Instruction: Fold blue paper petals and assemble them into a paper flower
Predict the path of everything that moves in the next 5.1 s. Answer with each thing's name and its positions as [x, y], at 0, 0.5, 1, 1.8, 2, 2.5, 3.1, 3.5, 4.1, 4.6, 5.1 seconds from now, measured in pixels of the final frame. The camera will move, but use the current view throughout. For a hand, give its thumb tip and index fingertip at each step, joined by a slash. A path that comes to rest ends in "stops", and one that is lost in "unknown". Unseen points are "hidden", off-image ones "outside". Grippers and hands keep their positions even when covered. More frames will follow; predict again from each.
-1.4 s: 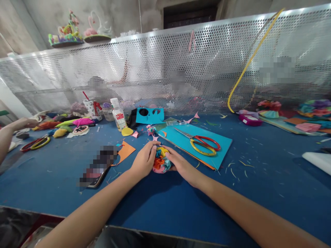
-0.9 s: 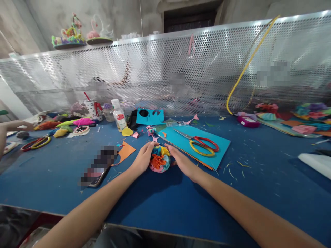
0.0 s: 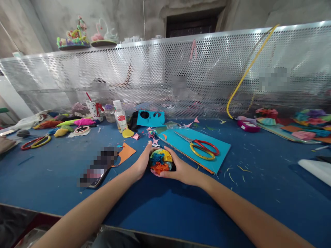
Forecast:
multicolored paper flower: [161, 162] [164, 161] [162, 157] [165, 153] [166, 155] [164, 157] [163, 158] [164, 161] [165, 161] [164, 160] [165, 158]
left hand: [152, 141]/[164, 149] [161, 149]/[166, 147] [151, 138]/[161, 144] [165, 156]/[161, 140] [166, 159]/[163, 142] [165, 161]/[164, 144] [158, 152]/[161, 149] [158, 158]/[162, 152] [158, 160]/[164, 154] [162, 158]/[164, 156] [166, 161]/[165, 160]
right hand: [162, 175]/[165, 146] [160, 172]/[164, 143] [170, 147]/[164, 147] [173, 145]/[164, 149] [175, 143]/[168, 153] [173, 151]/[170, 155] [173, 149]/[171, 147] [172, 155]/[168, 155] [172, 157]/[171, 157] stops

